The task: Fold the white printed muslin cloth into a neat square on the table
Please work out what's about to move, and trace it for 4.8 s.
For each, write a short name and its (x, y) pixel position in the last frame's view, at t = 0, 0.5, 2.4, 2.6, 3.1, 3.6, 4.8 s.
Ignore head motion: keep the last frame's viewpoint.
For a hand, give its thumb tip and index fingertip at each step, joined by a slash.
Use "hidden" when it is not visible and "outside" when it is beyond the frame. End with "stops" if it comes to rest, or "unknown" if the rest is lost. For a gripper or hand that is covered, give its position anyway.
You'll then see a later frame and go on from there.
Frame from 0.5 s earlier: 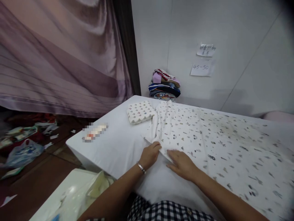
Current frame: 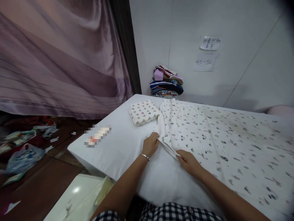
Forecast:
white printed muslin cloth: (223, 144) (218, 145) (219, 141) (219, 140) (217, 141) (214, 141) (216, 143)
left hand: (156, 141)/(160, 138) (157, 139)/(158, 141) (167, 128)/(168, 131) (170, 128)/(169, 127) (155, 131)/(153, 124) (147, 133)/(143, 128) (145, 140)/(145, 140)
right hand: (178, 156)/(174, 155) (168, 152)/(165, 151) (167, 159)/(162, 157) stops

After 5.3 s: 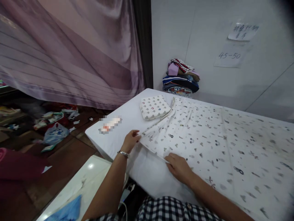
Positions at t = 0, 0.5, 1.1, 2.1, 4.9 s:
white printed muslin cloth: (228, 149) (220, 144) (214, 132) (211, 126) (275, 158)
left hand: (141, 136)/(139, 132) (152, 142)/(155, 137) (152, 146)/(155, 142) (150, 147)/(152, 143) (268, 188)/(253, 182)
right hand: (168, 162)/(165, 162) (171, 126)/(169, 126) (168, 113)/(169, 115) (166, 112)/(168, 114) unknown

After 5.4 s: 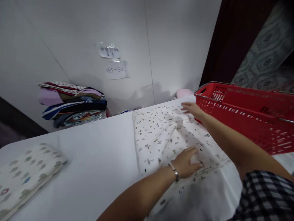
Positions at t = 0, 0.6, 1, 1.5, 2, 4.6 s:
white printed muslin cloth: (174, 138) (170, 143) (169, 144) (170, 143) (170, 142) (177, 148)
left hand: (203, 166)/(199, 149) (160, 206)/(162, 190) (154, 205)/(159, 193) (155, 205)/(161, 193) (156, 201)/(162, 192) (151, 196)/(150, 191)
right hand: (183, 106)/(182, 103) (221, 155)/(220, 156) (216, 157)/(219, 156) (218, 153)/(219, 151) (231, 149)/(231, 146) (237, 141)/(235, 138)

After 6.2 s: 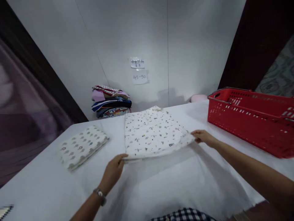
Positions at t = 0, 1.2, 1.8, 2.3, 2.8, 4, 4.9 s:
white printed muslin cloth: (154, 133) (158, 150) stops
left hand: (122, 160)/(127, 157) (131, 186)/(131, 185) (143, 164)/(142, 158) stops
right hand: (192, 134)/(192, 134) (202, 150)/(198, 148) (175, 128)/(177, 126) (178, 125)/(179, 124) unknown

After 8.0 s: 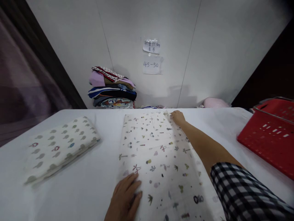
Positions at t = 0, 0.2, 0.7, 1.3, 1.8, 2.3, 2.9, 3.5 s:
right hand: (173, 117)/(171, 114) (168, 122)/(167, 121) (175, 119)/(174, 117) (181, 112)/(181, 111) (173, 119)/(170, 116) unknown

